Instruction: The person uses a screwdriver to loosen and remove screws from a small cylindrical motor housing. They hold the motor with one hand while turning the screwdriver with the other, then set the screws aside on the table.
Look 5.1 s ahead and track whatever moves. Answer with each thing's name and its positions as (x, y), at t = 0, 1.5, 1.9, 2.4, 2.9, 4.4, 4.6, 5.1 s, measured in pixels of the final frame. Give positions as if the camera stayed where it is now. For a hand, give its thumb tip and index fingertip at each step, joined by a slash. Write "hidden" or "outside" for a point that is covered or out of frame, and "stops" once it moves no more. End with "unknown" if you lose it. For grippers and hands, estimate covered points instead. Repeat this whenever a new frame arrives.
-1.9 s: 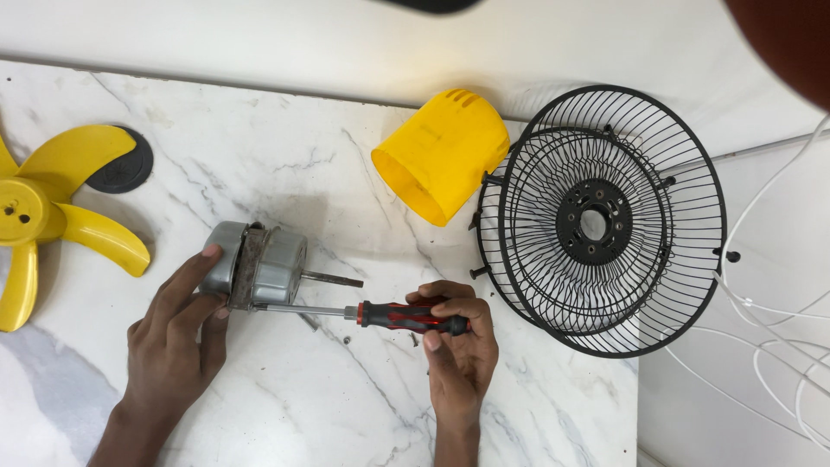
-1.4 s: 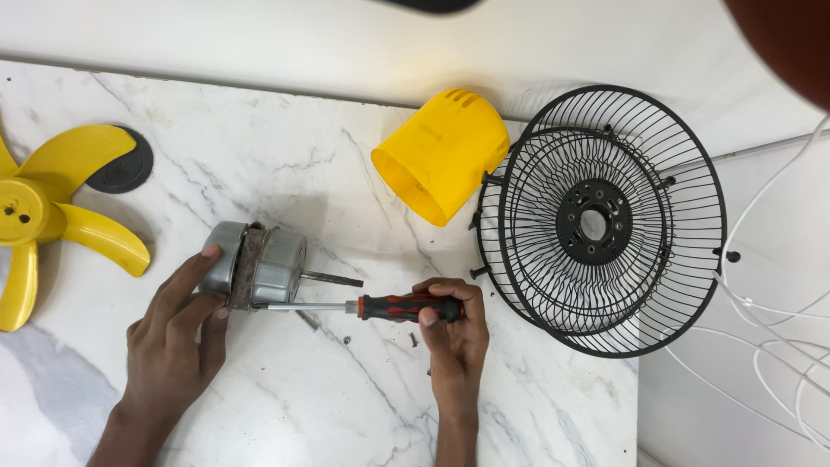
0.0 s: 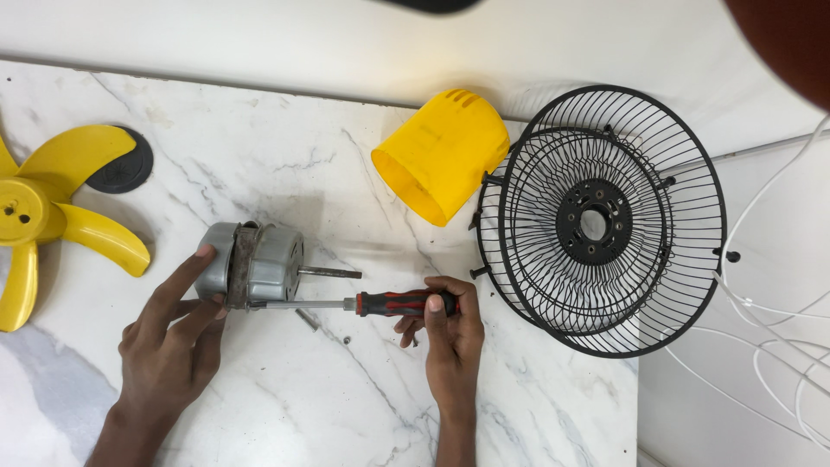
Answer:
right hand: (431, 293)/(425, 282) (444, 295)/(431, 293) (435, 305)/(441, 290) (425, 310)/(441, 288) (445, 300)/(427, 299) (427, 336)/(437, 321) (425, 352)/(436, 317) (422, 318)/(425, 303)

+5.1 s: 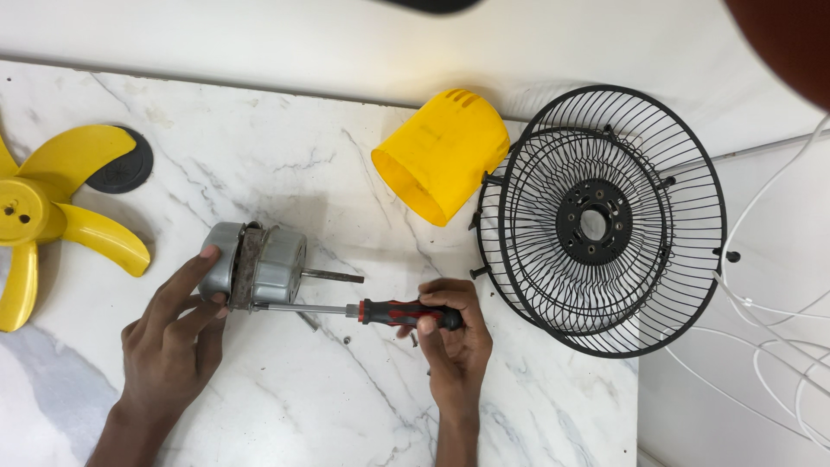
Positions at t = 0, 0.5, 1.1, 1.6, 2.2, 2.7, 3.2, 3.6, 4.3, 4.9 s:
right hand: (423, 318)/(426, 303) (420, 330)/(435, 305) (423, 306)/(425, 292) (411, 326)/(420, 303) (408, 311)/(410, 297) (424, 331)/(432, 310) stops

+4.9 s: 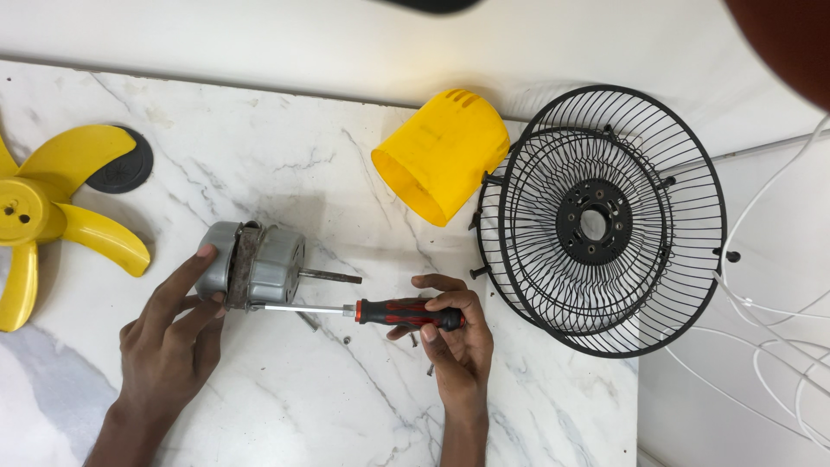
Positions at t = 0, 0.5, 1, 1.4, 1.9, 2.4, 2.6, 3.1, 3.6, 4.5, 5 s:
right hand: (424, 328)/(429, 307) (417, 333)/(430, 310) (424, 330)/(431, 304) (422, 324)/(434, 299) (417, 325)/(431, 304) (411, 323)/(421, 300) (421, 309)/(417, 302) (417, 305)/(419, 292) (421, 303)/(421, 299) (418, 308)/(418, 304) (433, 293)/(421, 286)

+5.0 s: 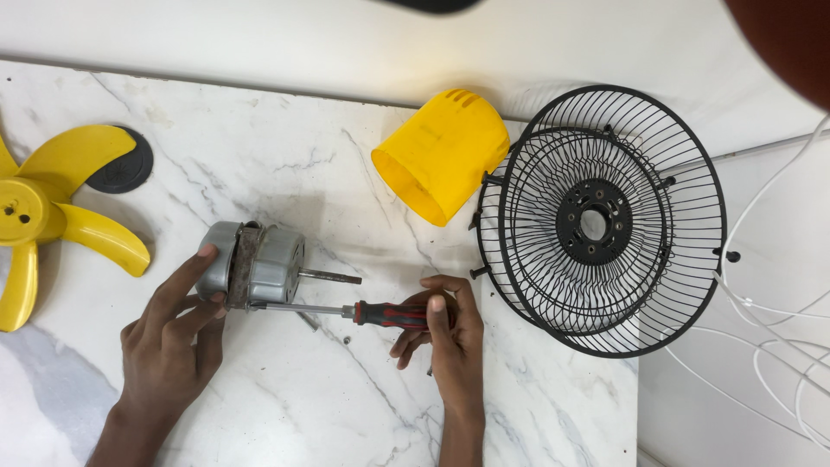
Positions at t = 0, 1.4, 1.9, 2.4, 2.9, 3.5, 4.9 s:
right hand: (433, 293)/(420, 285) (448, 307)/(431, 300) (438, 328)/(433, 300) (429, 311)/(431, 297) (428, 313)/(428, 298) (399, 332)/(406, 305) (384, 338)/(404, 314)

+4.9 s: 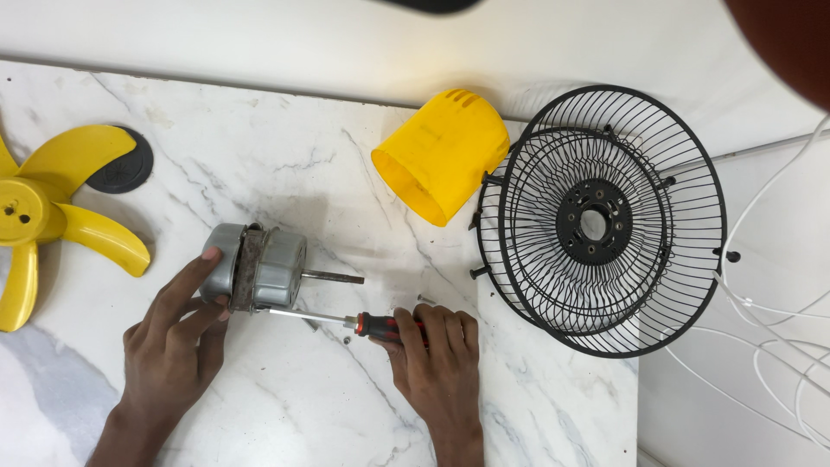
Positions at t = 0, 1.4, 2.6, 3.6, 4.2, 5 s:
right hand: (384, 338)/(404, 315) (382, 343)/(400, 316) (394, 337)/(401, 319) (393, 346)/(407, 325) (391, 359)/(407, 332) (407, 358)/(424, 323)

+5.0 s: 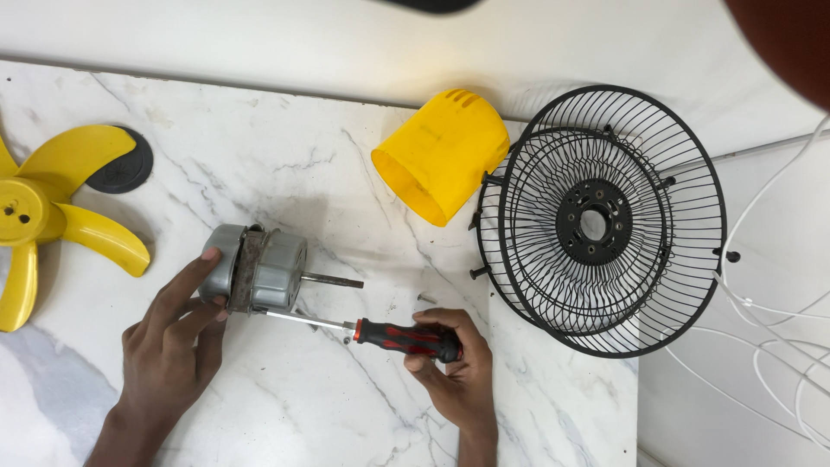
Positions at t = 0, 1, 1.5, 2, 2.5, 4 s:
right hand: (406, 357)/(423, 322) (417, 346)/(422, 319) (416, 339)/(421, 314) (435, 337)/(432, 321) (410, 344)/(424, 324) (434, 338)/(430, 319)

